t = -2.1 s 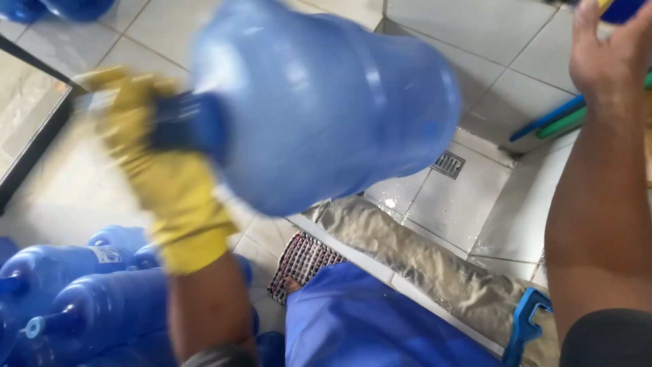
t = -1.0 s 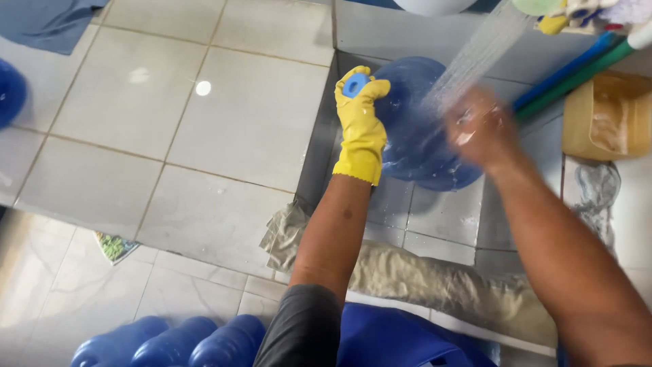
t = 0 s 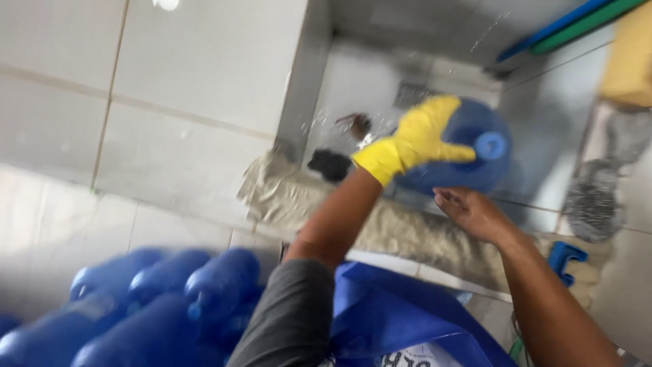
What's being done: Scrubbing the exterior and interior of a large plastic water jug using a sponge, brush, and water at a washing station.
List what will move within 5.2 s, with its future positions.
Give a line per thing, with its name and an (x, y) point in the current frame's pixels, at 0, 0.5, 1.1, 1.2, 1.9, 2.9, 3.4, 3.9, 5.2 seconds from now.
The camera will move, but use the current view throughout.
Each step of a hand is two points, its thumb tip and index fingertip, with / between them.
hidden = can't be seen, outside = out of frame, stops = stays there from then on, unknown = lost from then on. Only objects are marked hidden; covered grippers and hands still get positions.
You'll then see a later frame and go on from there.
large blue plastic water jug: (458, 148) (451, 152) (451, 152) (451, 152) (453, 148) (436, 139) (427, 137) stops
dark steel wool scourer: (329, 164) (320, 160) (313, 142) (316, 144) outside (478, 121) (486, 142) (476, 133) (505, 131)
left hand: (463, 152)/(448, 101) (286, 115)/(267, 85) (288, 118)/(267, 91) (301, 122)/(279, 94) (501, 156)/(479, 117) (486, 140)/(478, 114) (471, 139)/(470, 113) (458, 127)/(456, 104) (464, 146)/(468, 113)
right hand: (437, 198)/(432, 191) (333, 178)/(322, 169) (321, 145)/(323, 146) (323, 140)/(323, 142) outside (469, 112)/(480, 110) (480, 126)/(479, 113) (458, 103)/(470, 106) (527, 102)/(521, 108)

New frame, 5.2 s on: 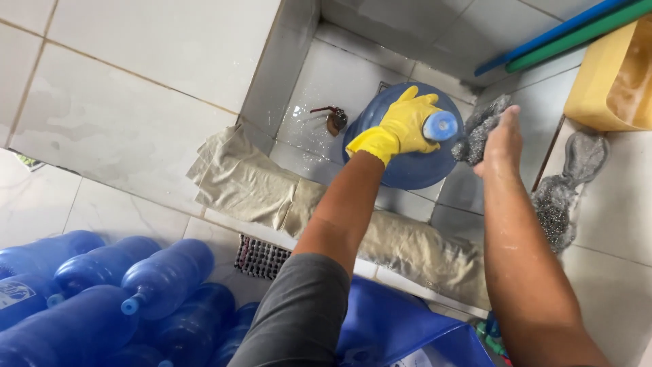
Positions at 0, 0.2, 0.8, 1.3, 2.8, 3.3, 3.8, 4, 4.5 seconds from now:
large blue plastic water jug: (404, 136) (400, 134) (410, 128) (395, 130) (405, 103) (423, 98) (405, 99) (409, 100) (398, 97)
dark steel wool scourer: (479, 133) (430, 115) (489, 90) (369, 98) (440, 94) (462, 128) (369, 134) (377, 67) (438, 72)
left hand: (436, 149)/(443, 116) (431, 131)/(429, 102) (446, 148)/(445, 100) (455, 125)/(460, 113) (403, 95)/(410, 86) (462, 90)/(464, 73) (464, 104)/(465, 79) (469, 112)/(470, 80) (434, 132)/(426, 72)
right hand: (501, 109)/(494, 117) (424, 122)/(435, 102) (472, 92)/(477, 85) (364, 125)/(369, 110) (417, 110)/(427, 93) (433, 129)/(440, 118) (371, 151)/(365, 132) (368, 110)/(367, 97) (445, 89)/(456, 69)

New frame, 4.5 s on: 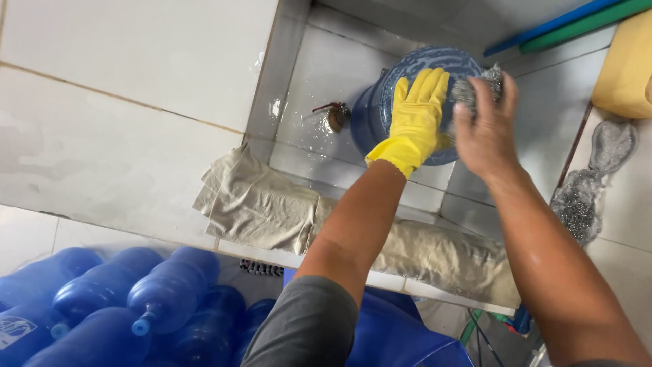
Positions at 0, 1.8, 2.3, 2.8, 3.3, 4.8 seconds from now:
large blue plastic water jug: (418, 107) (413, 97) (403, 103) (402, 98) (450, 102) (416, 144)
dark steel wool scourer: (477, 90) (433, 130) (439, 145) (340, 171) (388, 163) hidden
soapy grey mesh sponge: (581, 191) (581, 191) (581, 191) (581, 191) (593, 187) (443, 139)
left hand: (456, 140)/(446, 75) (435, 89)/(443, 84) (398, 73)/(399, 64) (376, 77)/(353, 64) (395, 60)/(384, 67) (360, 86)/(353, 85)
right hand: (476, 102)/(487, 77) (416, 131)/(413, 112) (424, 153)/(429, 124) (340, 180)/(336, 166) (565, 200)/(590, 187) (425, 143)/(432, 127)

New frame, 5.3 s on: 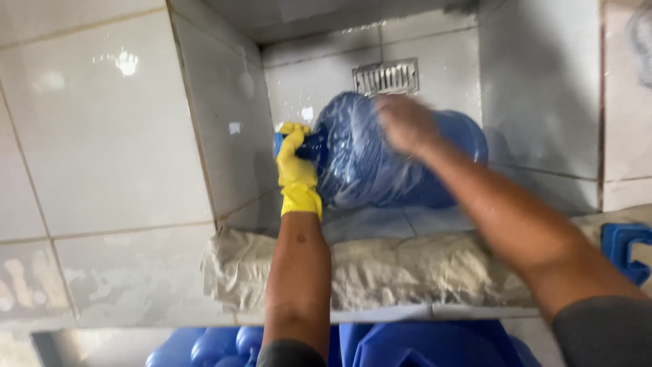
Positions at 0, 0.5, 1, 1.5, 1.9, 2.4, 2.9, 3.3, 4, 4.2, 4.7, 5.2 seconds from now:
large blue plastic water jug: (387, 153) (386, 150) (391, 149) (388, 153) (384, 152) (382, 153) (374, 151) (374, 155) (388, 151) (375, 153) (365, 158) (367, 159)
soapy grey mesh sponge: (392, 114) (395, 92) (402, 96) (387, 126) (387, 160) (398, 130) (448, 128) (393, 96) (413, 194) (403, 151) (363, 143) (444, 151)
left hand: (300, 127)/(293, 125) (297, 128)/(289, 123) (295, 123)/(289, 122) (308, 130)/(296, 124) (307, 132)/(296, 123) (295, 134)/(287, 123) (284, 138)/(275, 129) (281, 127)/(278, 127) (297, 126)/(289, 122) (293, 134)/(284, 129) (283, 140)/(274, 131) (277, 142)/(269, 133)
right hand: (379, 116)/(372, 108) (395, 118)/(393, 106) (391, 131)/(390, 115) (366, 108)/(357, 89) (366, 115)/(361, 112) (402, 129)/(407, 116) (425, 139)/(427, 122) (386, 123)/(386, 125) (337, 147)/(330, 129) (367, 129)/(362, 118) (382, 138)/(375, 119) (431, 159)/(428, 145)

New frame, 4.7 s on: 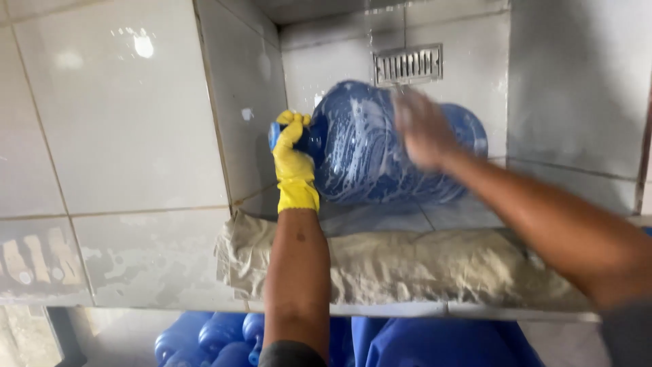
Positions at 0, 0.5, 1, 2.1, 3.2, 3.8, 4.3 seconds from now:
large blue plastic water jug: (387, 146) (389, 147) (397, 139) (403, 149) (396, 146) (408, 158) (417, 147)
soapy grey mesh sponge: (405, 112) (467, 148) (401, 115) (426, 115) (468, 133) (426, 131) (439, 129)
left hand: (304, 124)/(295, 115) (297, 126)/(290, 117) (305, 120)/(299, 114) (313, 123)/(302, 119) (303, 126)/(293, 119) (303, 132)/(300, 130) (322, 128)/(312, 118)
right hand: (404, 127)/(397, 107) (452, 153)/(449, 137) (408, 120)/(403, 102) (405, 112)/(406, 99) (454, 114)/(454, 113) (400, 135)/(400, 121) (417, 141)/(414, 116)

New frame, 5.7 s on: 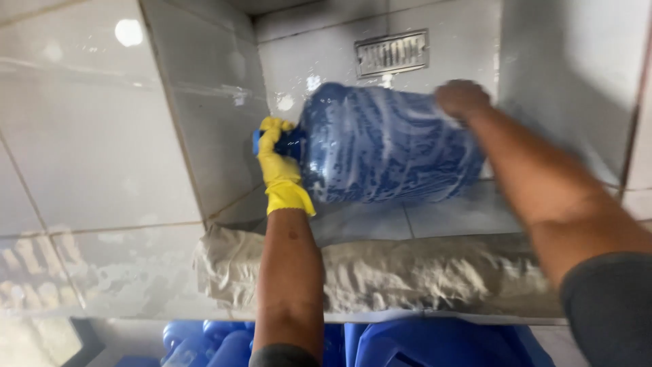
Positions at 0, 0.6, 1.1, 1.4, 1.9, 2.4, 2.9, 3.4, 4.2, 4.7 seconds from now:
large blue plastic water jug: (382, 145) (396, 150) (388, 156) (388, 154) (376, 157) (375, 151) (368, 155) (358, 152) (390, 158) (308, 179)
soapy grey mesh sponge: (450, 104) (353, 112) (393, 105) (464, 117) (429, 103) (353, 110) (394, 101) (396, 99) outside hidden
left hand: (282, 132)/(275, 125) (297, 135)/(283, 122) (294, 139)/(283, 125) (291, 143)/(279, 129) (277, 141)/(271, 134) (275, 135)/(260, 129) (269, 143)/(256, 130) (277, 146)/(262, 130) (319, 137)/(293, 128) (210, 155)/(193, 155)
right hand: (435, 96)/(443, 102) (354, 122)/(346, 107) (390, 108)/(388, 101) (445, 110)/(447, 103) (407, 98)/(413, 97) (345, 132)/(346, 112) (381, 106)/(387, 104) (382, 91)/(389, 100) (625, 153)/(651, 113) outside

